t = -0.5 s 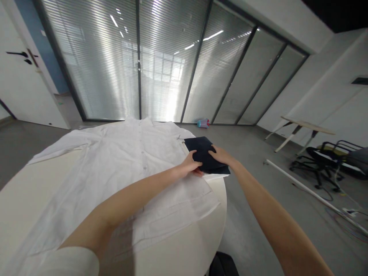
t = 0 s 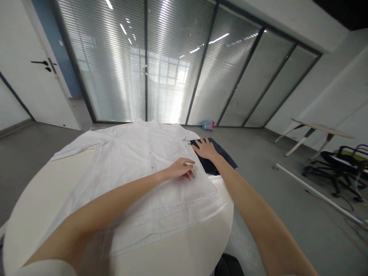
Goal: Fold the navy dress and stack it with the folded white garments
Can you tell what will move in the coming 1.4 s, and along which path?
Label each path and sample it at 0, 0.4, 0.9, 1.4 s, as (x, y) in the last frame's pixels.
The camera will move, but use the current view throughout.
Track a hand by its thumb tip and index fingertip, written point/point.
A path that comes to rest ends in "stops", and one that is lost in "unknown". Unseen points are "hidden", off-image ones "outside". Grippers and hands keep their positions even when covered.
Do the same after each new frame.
left hand: (194, 166)/(197, 164) (140, 157)/(141, 155) (123, 164)/(125, 155) (122, 165)/(123, 156)
right hand: (192, 145)/(195, 141) (175, 149)/(177, 141) (159, 153)/(161, 147) (161, 153)/(162, 148)

